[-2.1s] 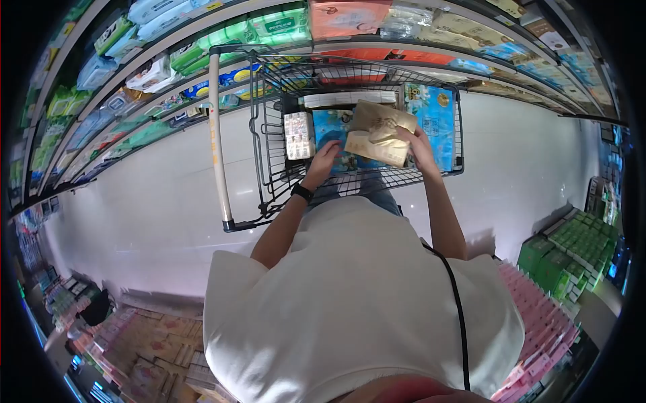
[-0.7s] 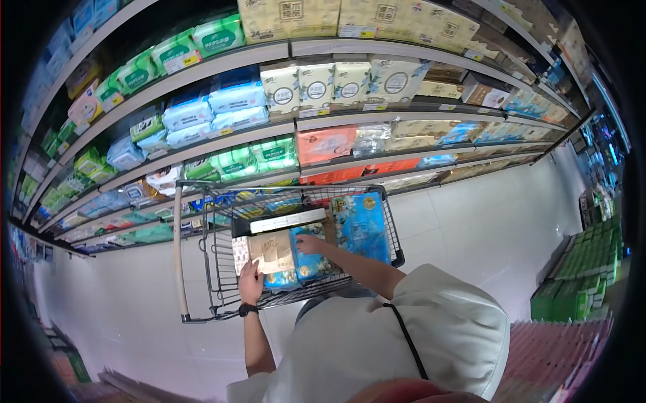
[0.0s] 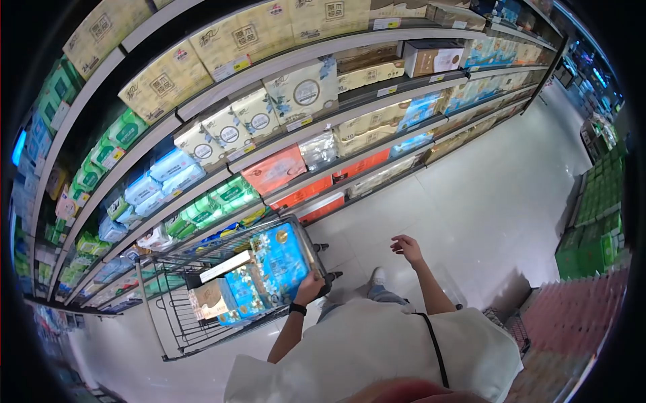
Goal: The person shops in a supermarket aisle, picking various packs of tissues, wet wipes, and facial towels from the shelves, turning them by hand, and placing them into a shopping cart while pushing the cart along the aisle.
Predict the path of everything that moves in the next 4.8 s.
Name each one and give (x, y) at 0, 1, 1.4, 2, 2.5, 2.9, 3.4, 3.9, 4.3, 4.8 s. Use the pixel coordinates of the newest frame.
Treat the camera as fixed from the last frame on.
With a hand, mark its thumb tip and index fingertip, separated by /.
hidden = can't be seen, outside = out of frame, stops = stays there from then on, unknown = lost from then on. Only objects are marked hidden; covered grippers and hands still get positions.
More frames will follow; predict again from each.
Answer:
wire shopping cart: (232, 287) (218, 294) stops
yellow tissue multipack: (331, 16) (331, 16) (340, 11) (383, 25) (387, 133) (349, 261) (299, 324) (252, 296) (231, 292) (224, 294)
left hand: (324, 278)/(320, 272) (336, 64)/(331, 53) (328, 23)/(310, 9) (375, 25)/outside (399, 150)/(366, 142) (340, 296)/(336, 293) (300, 361)/(293, 356) (233, 327)/(230, 320) (218, 318)/(218, 311) (201, 327)/(196, 318)
right hand: (399, 239)/(392, 240) (410, 33)/(406, 27) outside (429, 16)/outside (411, 108)/(396, 85) (347, 240)/(343, 245) (291, 310)/(295, 306) (252, 279)/(259, 278) (231, 281)/(242, 272) (247, 302)/(255, 288)

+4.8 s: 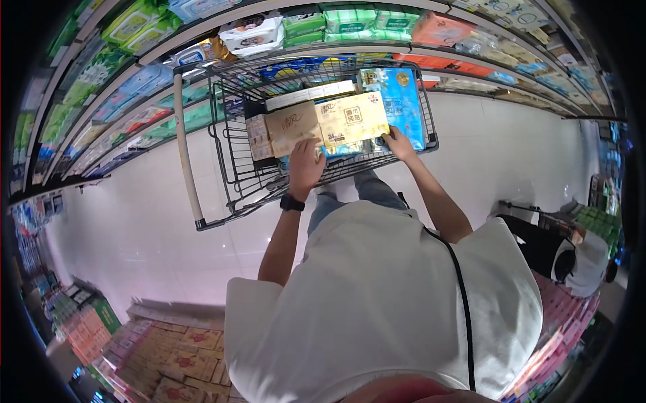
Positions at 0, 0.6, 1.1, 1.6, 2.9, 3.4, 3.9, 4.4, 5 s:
yellow tissue multipack: hidden hidden hidden hidden hidden hidden (588, 91) (493, 185) (442, 135)
left hand: (324, 154)/(318, 141) (347, 142)/(342, 118) (567, 216)/(579, 220) (594, 289)/(592, 298) unknown
right hand: (382, 136)/(389, 123) (427, 200)/(430, 191) (431, 257)/(428, 256) (441, 249)/(438, 246) unknown

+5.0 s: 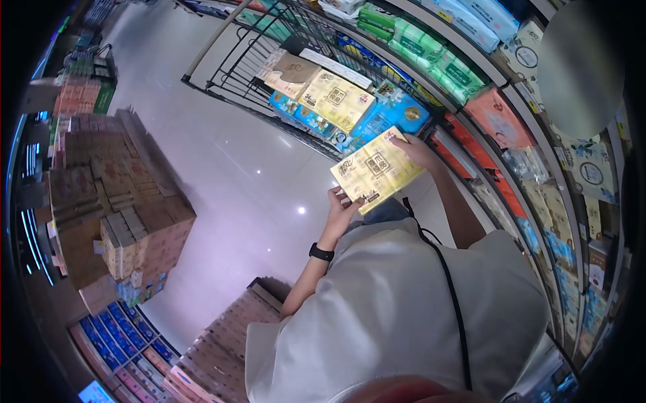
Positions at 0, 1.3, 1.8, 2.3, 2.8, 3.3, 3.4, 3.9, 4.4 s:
wire shopping cart: (318, 91) (320, 88) (323, 89) (298, 77) stops
yellow tissue multipack: (378, 168) (386, 139) (362, 137) stops
left hand: (362, 200)/(344, 189) (308, 152)/(303, 147) (305, 151)/(304, 150) (339, 186)/(343, 184) (541, 32)/(545, 14) unknown
right hand: (392, 140)/(391, 142) (385, 161)/(402, 175) (385, 211)/(379, 208) (355, 326)/(351, 323) (542, 214)/(539, 206) unknown

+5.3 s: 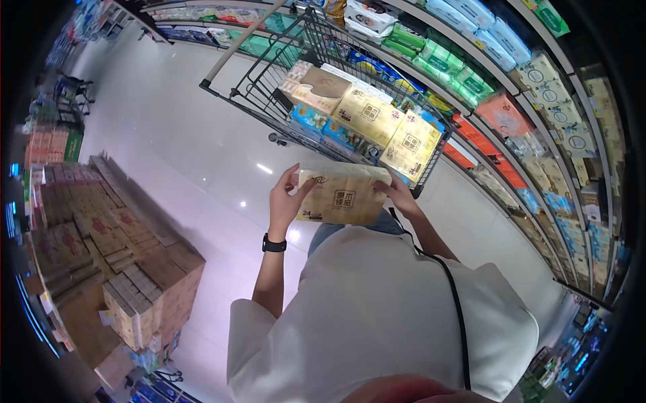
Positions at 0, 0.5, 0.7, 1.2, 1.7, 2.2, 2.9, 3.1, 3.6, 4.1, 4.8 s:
yellow tissue multipack: (342, 195) (352, 98) (344, 60) (340, 73) (342, 70) (341, 69) (305, 52) (281, 39) stops
left hand: (313, 184)/(301, 167) (320, 75)/(322, 68) (321, 33)/(324, 28) (321, 60)/(323, 55) (318, 71)/(318, 69) (310, 64)/(314, 64) (324, 55)/(327, 56) (360, 83)/(363, 85) (435, 32)/(438, 31) (555, 18)/(552, 8) unknown
right hand: (376, 183)/(373, 174) (387, 89)/(383, 91) (373, 50)/(374, 52) (353, 69)/(359, 75) (343, 94)/(351, 90) (318, 141)/(333, 143) (353, 246)/(355, 247) (331, 295)/(327, 296) (450, 216)/(445, 214) (582, 59)/(587, 60) unknown

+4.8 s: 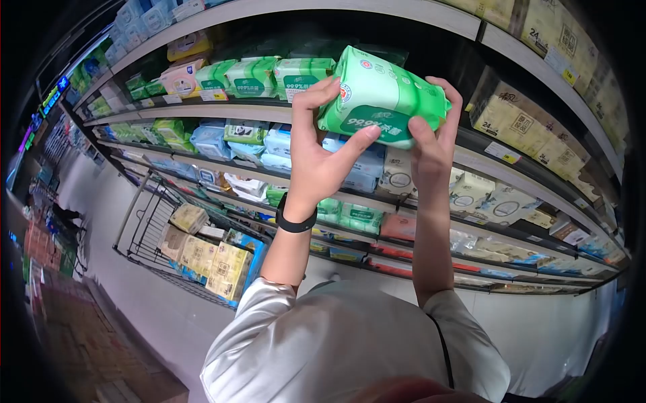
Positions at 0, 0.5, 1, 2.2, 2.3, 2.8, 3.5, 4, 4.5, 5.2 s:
green wet wipes pack: (384, 101) (292, 296) (169, 368) (187, 288) (187, 270) (202, 228) stops
left hand: (374, 135)/(331, 87) (276, 314)/(283, 343) (167, 383)/outside (178, 285)/(180, 283) (175, 265)/(178, 262) (192, 235)/(189, 232) (200, 234)/(203, 229) (218, 262)/(222, 253) (204, 175)/(204, 159) (278, 88)/(270, 85)
right hand: (401, 118)/(427, 82) (307, 305)/(314, 317) (177, 374)/(177, 396) (189, 283)/(196, 283) (191, 272)/(199, 271) (205, 232)/(212, 234) (245, 292)/(246, 291) (312, 385)/(309, 381) (331, 294)/(329, 286) (308, 84)/(334, 79)

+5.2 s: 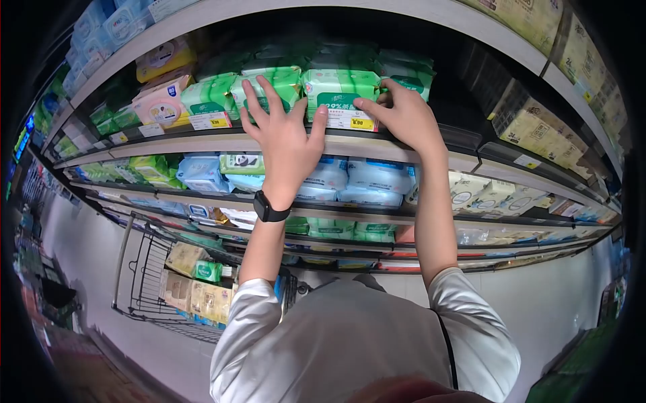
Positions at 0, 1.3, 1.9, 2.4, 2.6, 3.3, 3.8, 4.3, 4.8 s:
green wet wipes pack: (341, 96) outside (206, 383) (220, 277) (228, 272) (229, 272) (240, 272) (225, 269) (223, 269)
left hand: (322, 111)/(303, 104) outside (195, 391)/(205, 391) (205, 286)/(209, 291) (212, 280)/(217, 283) (174, 296)/(180, 293) (151, 307)/(154, 307) (155, 320)/(157, 320) (157, 324)/(158, 324)
right hand: (358, 104)/(379, 95) outside (213, 390)/(210, 378) (221, 279)/(234, 278) (226, 269)/(237, 268) (227, 275)/(236, 268) (239, 273)/(251, 266) (226, 278)/(235, 268) (240, 326)/(260, 325)

